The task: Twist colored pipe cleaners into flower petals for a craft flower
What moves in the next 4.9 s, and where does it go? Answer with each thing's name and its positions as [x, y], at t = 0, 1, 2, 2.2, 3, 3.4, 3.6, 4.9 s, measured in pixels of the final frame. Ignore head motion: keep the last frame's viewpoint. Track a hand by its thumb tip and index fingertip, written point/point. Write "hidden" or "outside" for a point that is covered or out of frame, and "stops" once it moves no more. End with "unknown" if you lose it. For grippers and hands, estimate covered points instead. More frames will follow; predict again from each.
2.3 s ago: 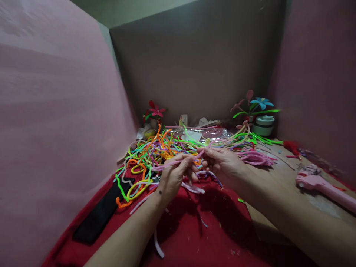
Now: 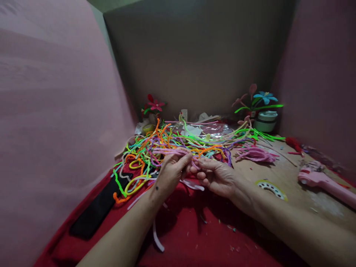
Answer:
left hand: [194, 154]/[192, 165] [199, 161]/[194, 169] [196, 161]/[195, 166] [198, 163]/[194, 174] [194, 158]/[187, 166] [200, 168]/[189, 178] [196, 167]/[187, 175] [192, 161]/[186, 173]
right hand: [196, 164]/[194, 163] [194, 168]/[198, 167] [195, 172]/[200, 172] [195, 173]/[199, 169] [191, 173]/[195, 180] [195, 172]/[196, 180] [195, 174]/[197, 182] [193, 169]/[199, 179]

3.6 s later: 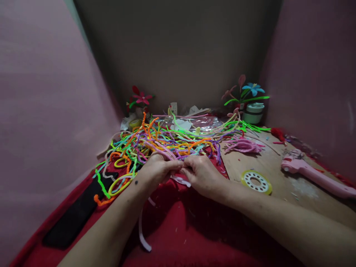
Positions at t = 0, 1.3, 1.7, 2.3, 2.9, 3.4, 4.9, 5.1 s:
pink pipe cleaner: [169, 154] [166, 152] [165, 152] [167, 153] [172, 154] [188, 142] [187, 148] [188, 148]
left hand: [184, 162]/[174, 172] [180, 157]/[173, 169] [179, 155]/[169, 168] [184, 159]/[177, 168] [157, 138]/[154, 139] [197, 162]/[195, 171] [196, 167]/[192, 177] [197, 168]/[192, 177]
right hand: [183, 169]/[185, 178] [181, 164]/[187, 174] [186, 170]/[185, 172] [179, 169]/[186, 176] [182, 171]/[187, 178] [186, 153]/[183, 157] [185, 154]/[187, 158] [186, 153]/[188, 156]

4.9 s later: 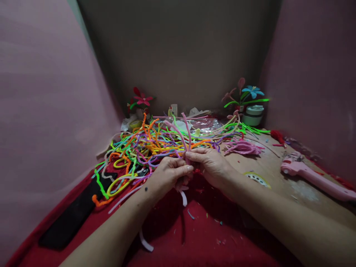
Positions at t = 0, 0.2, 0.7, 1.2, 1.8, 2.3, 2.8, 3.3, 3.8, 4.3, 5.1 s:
pink pipe cleaner: [187, 148] [187, 149] [189, 148] [190, 148] [183, 156] [182, 155] [183, 171] [178, 165] [183, 155] [179, 158] [179, 158]
left hand: [195, 168]/[191, 178] [196, 169]/[191, 178] [194, 166]/[189, 173] [190, 161]/[188, 164] [188, 155]/[185, 163] [186, 159]/[187, 161] [184, 169]/[186, 172] [181, 165]/[174, 169] [182, 163]/[184, 167] [185, 164]/[181, 170] [182, 162]/[179, 170]
right hand: [185, 154]/[187, 159] [185, 154]/[187, 157] [187, 152]/[189, 156] [187, 152]/[190, 159] [182, 165]/[190, 171] [185, 161]/[193, 168] [189, 169]/[193, 174] [187, 166]/[184, 175] [186, 165]/[191, 170] [186, 168]/[185, 175] [184, 159]/[180, 158]

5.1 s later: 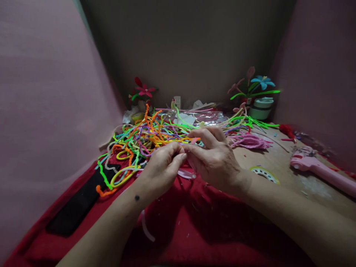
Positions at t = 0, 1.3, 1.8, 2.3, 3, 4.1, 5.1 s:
pink pipe cleaner: [184, 150] [185, 154] [188, 155] [188, 157] [194, 146] [196, 145] [191, 149]
left hand: [187, 154]/[183, 162] [187, 146]/[180, 153] [189, 148]/[189, 148] [186, 149]/[188, 154] [199, 154]/[192, 150] [197, 158]/[197, 162] [188, 156]/[189, 159]
right hand: [189, 151]/[185, 150] [184, 153]/[185, 157] [186, 159]/[187, 161] [186, 163]/[187, 169] [189, 147]/[192, 150] [193, 146]/[196, 148] [192, 152]/[190, 159]

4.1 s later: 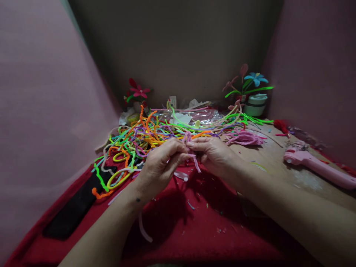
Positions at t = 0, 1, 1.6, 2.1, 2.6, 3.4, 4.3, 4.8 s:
left hand: [189, 157]/[189, 160] [181, 155]/[183, 158] [182, 157]/[184, 159] [189, 160]/[186, 146] [189, 157]/[184, 154] [188, 158]/[184, 153] [191, 149]/[189, 154] [193, 150]/[192, 160]
right hand: [186, 145]/[189, 146] [186, 151]/[184, 158] [184, 152]/[182, 161] [185, 154]/[185, 159] [185, 154]/[185, 158] [184, 153]/[184, 152] [190, 148]/[191, 148] [186, 145]/[190, 151]

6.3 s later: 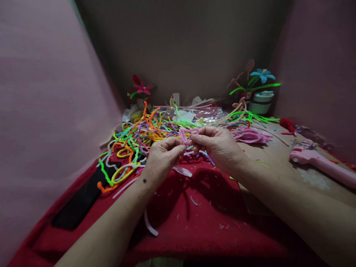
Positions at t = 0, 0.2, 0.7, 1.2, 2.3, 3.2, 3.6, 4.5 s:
pink pipe cleaner: [184, 138] [184, 138] [184, 139] [185, 137] [185, 138] [185, 138] [185, 139] [192, 141]
right hand: [193, 135]/[193, 140] [190, 137]/[193, 143] [190, 138]/[192, 144] [191, 141]/[191, 145] [191, 146]/[188, 149] [192, 144]/[191, 151] [189, 144]/[191, 152] [184, 144]/[190, 148]

